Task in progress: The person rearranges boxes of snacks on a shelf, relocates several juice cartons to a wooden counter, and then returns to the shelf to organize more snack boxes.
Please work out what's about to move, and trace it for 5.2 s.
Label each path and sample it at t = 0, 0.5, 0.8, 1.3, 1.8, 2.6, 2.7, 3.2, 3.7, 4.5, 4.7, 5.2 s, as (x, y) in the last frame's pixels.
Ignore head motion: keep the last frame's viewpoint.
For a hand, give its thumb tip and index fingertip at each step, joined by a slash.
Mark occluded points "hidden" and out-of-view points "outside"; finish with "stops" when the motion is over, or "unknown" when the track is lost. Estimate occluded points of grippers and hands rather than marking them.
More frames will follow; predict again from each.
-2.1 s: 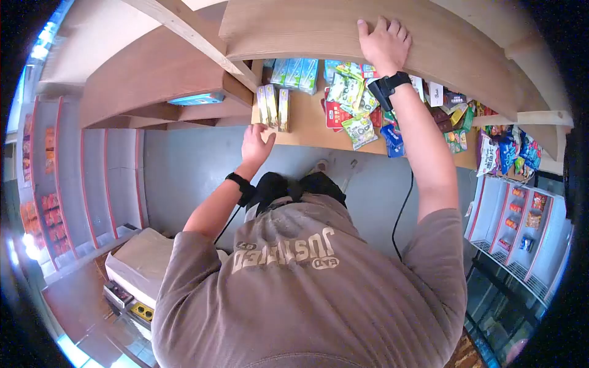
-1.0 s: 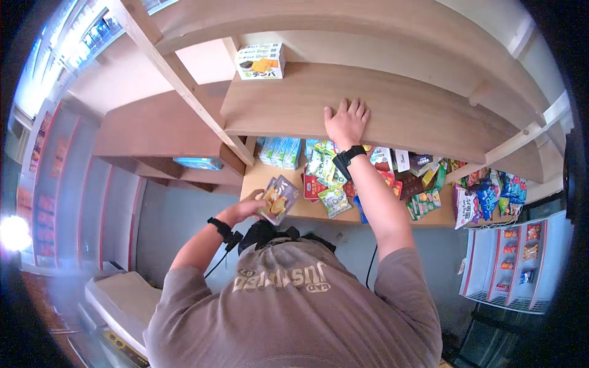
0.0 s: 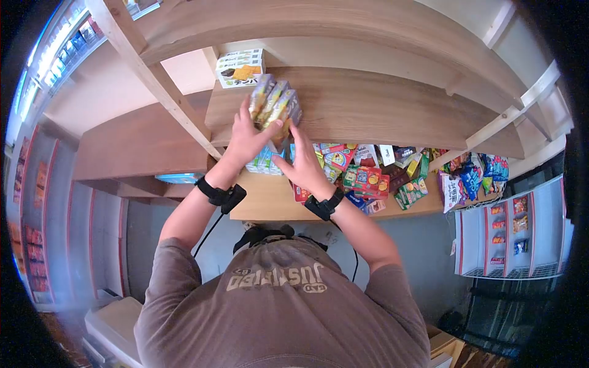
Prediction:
bunch of purple snack boxes: (274, 109) (293, 109) (295, 105) (292, 102) (294, 96) (270, 96) (272, 97) (292, 118) (293, 74) (284, 65) (286, 71) (286, 71)
left hand: (276, 123)/(245, 98) (267, 117)/(259, 106) (282, 125)/(282, 117) (282, 129)/(281, 118) (275, 126)/(271, 115) (273, 118)/(233, 91) (272, 117)/(237, 91) (269, 140)/(266, 98) (263, 119)/(249, 93) (265, 119)/(257, 103) (266, 120)/(257, 105) (273, 121)/(266, 109)
right hand: (276, 158)/(293, 122) (287, 135)/(330, 107) (322, 104)/(335, 95) (296, 121)/(317, 88) (306, 111)/(312, 83) (283, 119)/(284, 91) (291, 114)/(293, 84) (306, 126)/(290, 93) (297, 81)/(297, 54) (285, 67)/(293, 52) (296, 88)/(300, 76) (339, 104)/(351, 95)

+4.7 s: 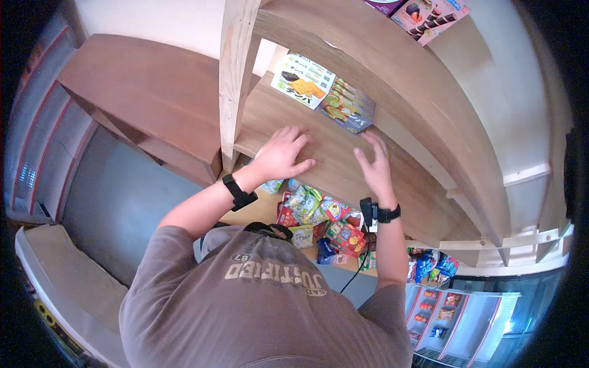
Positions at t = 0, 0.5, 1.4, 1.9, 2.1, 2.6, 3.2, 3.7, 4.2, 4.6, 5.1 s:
right hand: (357, 149)/(365, 137) (373, 173)/(385, 170) stops

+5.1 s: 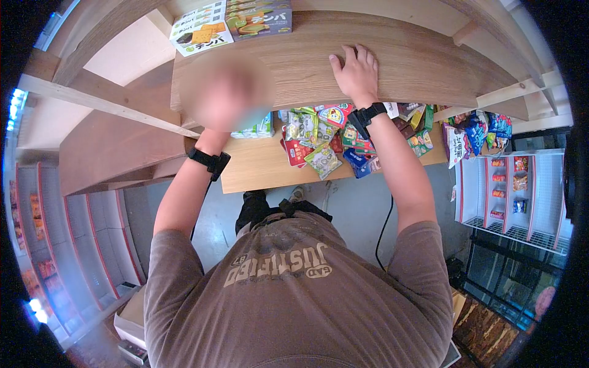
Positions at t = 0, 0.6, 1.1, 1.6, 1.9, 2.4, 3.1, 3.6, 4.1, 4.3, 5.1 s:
left hand: (251, 83)/(238, 73) (250, 84)/(239, 75) (251, 85)/(239, 75) (250, 85)/(239, 76) (250, 85)/(238, 73) (248, 85)/(237, 72) (250, 87)/(236, 74) (249, 87)/(235, 76) (247, 87)/(235, 76) (266, 145)/(266, 140) (270, 123)/(252, 111)

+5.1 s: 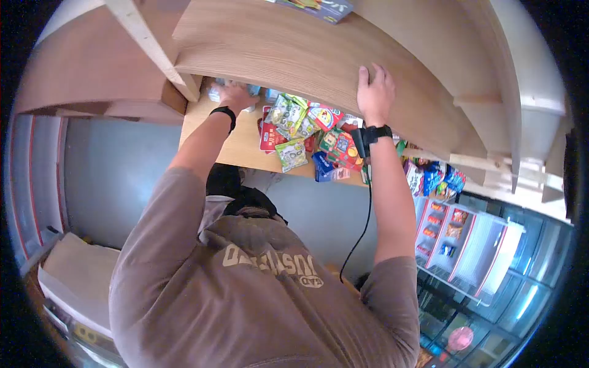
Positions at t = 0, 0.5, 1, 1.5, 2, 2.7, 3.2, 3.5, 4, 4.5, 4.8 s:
shrink-wrapped pack of blue juice cartons: (232, 93) (228, 121) (213, 166) (200, 180) (166, 203) (72, 224) (33, 144) (32, 79) (39, 73) hidden hidden
left hand: (257, 98)/(243, 78) (234, 137)/(229, 100) (206, 158)/(214, 148) (190, 179)/(197, 154) (159, 221)/(154, 177) (64, 232)/(45, 205) (20, 156)/(19, 138) (26, 125)/(22, 119) unknown
right hand: (364, 69)/(376, 65) (364, 70)/(376, 65) (365, 70)/(378, 65) (363, 104)/(360, 98) (179, 164)/(170, 178) (80, 229)/(70, 191) (32, 152)/(30, 108) unknown

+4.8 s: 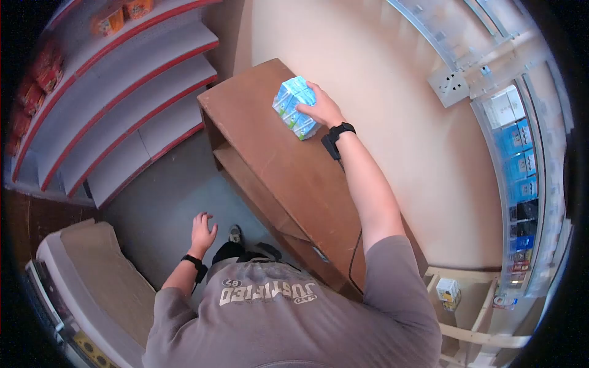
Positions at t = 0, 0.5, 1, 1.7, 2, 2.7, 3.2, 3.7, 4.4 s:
left hand: (216, 225)/(211, 216) (205, 246)/(203, 243) (217, 227)/(216, 223) (230, 261)/(226, 259) (253, 275)/(251, 269) (275, 285)/(274, 278) (266, 279)/(264, 271) (278, 283)/(278, 276) (279, 283)/(277, 276)
right hand: (298, 107)/(310, 83) (308, 160)/(319, 139) (363, 261)/(359, 259) (301, 333)/(296, 331) (262, 354)/(256, 353) (253, 350)/(248, 348) (273, 351)/(268, 349) (264, 351)/(260, 349) (258, 356)/(252, 353)

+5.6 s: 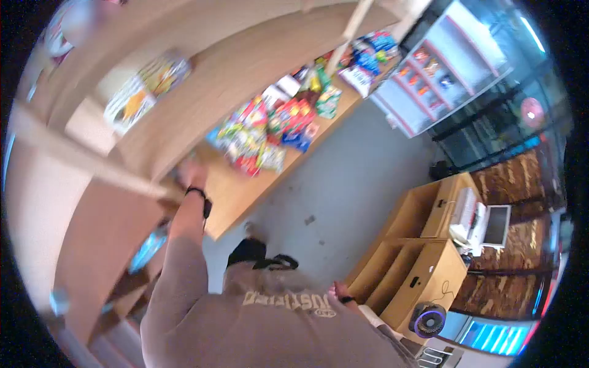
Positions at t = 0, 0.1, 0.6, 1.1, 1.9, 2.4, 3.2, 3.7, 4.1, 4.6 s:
blue and green juice carton: hidden hidden hidden (190, 186) (204, 202) (208, 200) (210, 202) (211, 203) (208, 203) (190, 278)
blue and green juice carton: hidden hidden hidden (204, 162) (218, 177) (222, 176) (222, 178) (219, 176) (221, 178) (224, 228)
blue and green juice carton: hidden hidden hidden (195, 171) (213, 187) stops
left hand: (205, 162)/(194, 156) (201, 145)/(192, 144) (226, 103)/(216, 98) (211, 168)/(195, 165) (216, 212)/(196, 209) (216, 205)/(205, 201) (217, 205)/(204, 207) (219, 204)/(205, 209) (214, 202)/(199, 209) (190, 281)/(187, 271)
right hand: (335, 286)/(335, 285) (337, 279)/(333, 280) (333, 265)/(331, 262) (353, 216)/(349, 219) (231, 193)/(231, 188) (224, 186)/(227, 182) (224, 187)/(227, 185) (222, 186)/(229, 179) (223, 181)/(225, 183) (228, 228)/(221, 227)

